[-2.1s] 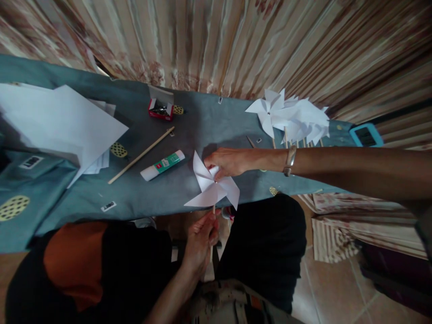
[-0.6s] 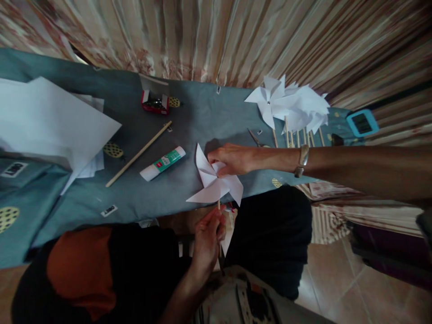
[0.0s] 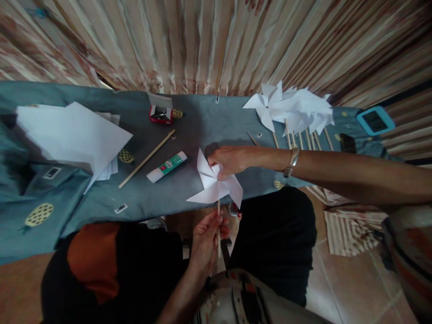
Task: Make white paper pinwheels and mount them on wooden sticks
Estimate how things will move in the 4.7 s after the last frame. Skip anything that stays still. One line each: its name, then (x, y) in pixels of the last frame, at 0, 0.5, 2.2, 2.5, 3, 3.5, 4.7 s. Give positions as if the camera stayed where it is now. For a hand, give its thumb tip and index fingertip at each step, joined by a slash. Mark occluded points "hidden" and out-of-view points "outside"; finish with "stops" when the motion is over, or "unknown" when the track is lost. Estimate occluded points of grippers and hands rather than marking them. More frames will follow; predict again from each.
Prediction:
white paper pinwheel on wooden stick: (217, 180) (223, 180) (225, 112) (231, 118) (235, 121) (231, 118) (235, 115)
left hand: (226, 216)/(223, 213) (232, 220)/(226, 216) (225, 157)/(218, 154) (228, 162)/(223, 158) (236, 168)/(227, 162) (233, 167)/(226, 164) (231, 165)/(227, 159)
right hand: (221, 177)/(213, 173) (223, 174)/(219, 161) (317, 159)/(286, 166) (261, 123)/(247, 124) (258, 133)/(247, 133) (244, 142)/(233, 146) (255, 149)/(247, 154)

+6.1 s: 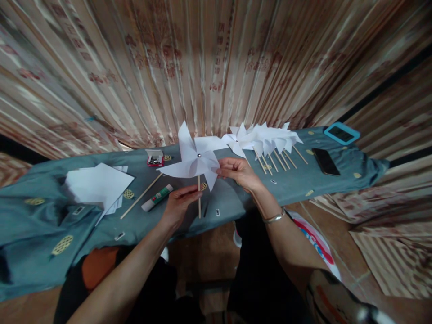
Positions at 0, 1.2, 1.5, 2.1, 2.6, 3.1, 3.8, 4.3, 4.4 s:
right hand: (214, 173)/(216, 168) (208, 168)/(207, 170) (206, 174)/(205, 175) (224, 155)/(223, 157) (220, 161)/(221, 164) (214, 167)/(215, 171) (205, 175)/(205, 180) (208, 172)/(209, 179) (217, 163)/(219, 170)

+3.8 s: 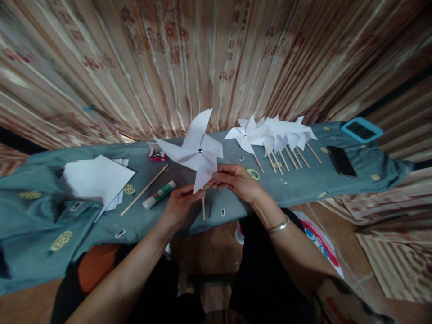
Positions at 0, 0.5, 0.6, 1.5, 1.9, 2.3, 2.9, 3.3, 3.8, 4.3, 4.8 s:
left hand: (209, 192)/(207, 187) (207, 191)/(205, 187) (208, 192)/(204, 187) (209, 192)/(206, 187) (207, 191)/(204, 186) (208, 191)/(203, 186) (207, 191)/(204, 187) (208, 192)/(207, 189) (208, 193)/(206, 190) (204, 187)/(201, 183) (202, 186)/(199, 180)
right hand: (212, 175)/(212, 179) (216, 171)/(216, 178) (226, 160)/(227, 168) (227, 157)/(225, 157) (220, 161)/(218, 162) (217, 164)/(214, 167) (218, 165)/(215, 167) (213, 169)/(213, 171) (209, 171)/(211, 177) (201, 185)/(205, 190) (191, 213)/(200, 217)

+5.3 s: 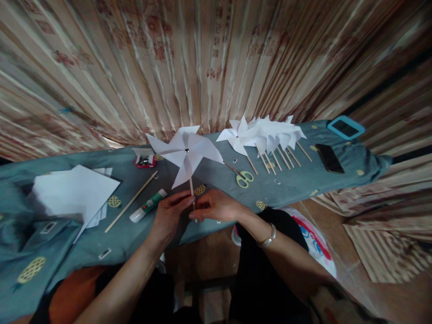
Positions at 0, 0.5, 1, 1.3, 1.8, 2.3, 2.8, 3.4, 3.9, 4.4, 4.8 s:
white paper pinwheel on wooden stick: (186, 151) (205, 160) (215, 168) (215, 167) (212, 165) (208, 165) (205, 163) (204, 162) (204, 161) (211, 165) (209, 164)
left hand: (197, 198)/(194, 193) (207, 207)/(203, 202) (214, 214)/(210, 209) (214, 213)/(208, 208) (213, 212)/(207, 206) stops
right hand: (189, 217)/(200, 220) (243, 148)/(242, 147) (235, 156)/(233, 157) (231, 161)/(232, 160) (230, 163)/(230, 163) (225, 167)/(225, 167) (221, 170)/(221, 173) (215, 174)/(216, 180) (240, 153)/(237, 151) (227, 162)/(228, 159) (224, 165)/(225, 163)

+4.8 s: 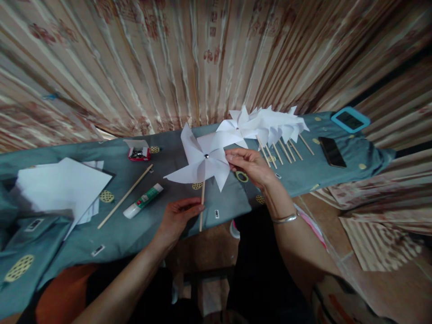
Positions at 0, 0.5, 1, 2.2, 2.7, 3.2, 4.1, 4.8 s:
white paper pinwheel on wooden stick: (207, 157) (204, 157) (199, 156) (189, 150) (199, 143) (234, 114) (234, 124) (233, 130)
left hand: (209, 205)/(203, 200) (210, 206)/(203, 200) (208, 204)/(201, 199) (198, 199)/(196, 194) (204, 202)/(200, 194) (204, 206)/(201, 196) (205, 207)/(202, 199) (204, 208)/(203, 200)
right hand: (223, 158)/(223, 156) (221, 160)/(222, 157) (215, 163)/(213, 162) (185, 192)/(190, 192) (198, 182)/(199, 182) (241, 143)/(243, 144) unknown

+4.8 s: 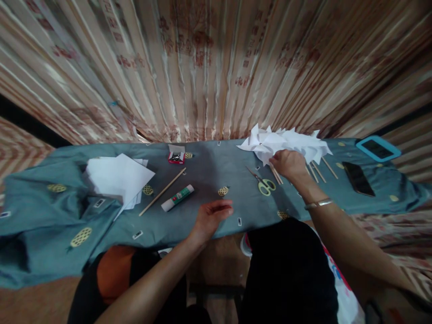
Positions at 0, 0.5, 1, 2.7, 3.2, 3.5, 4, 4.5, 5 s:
square white paper sheet: (124, 176) (124, 176) (124, 176) (125, 180) (121, 160) (192, 164) (229, 199) (227, 201) (223, 194)

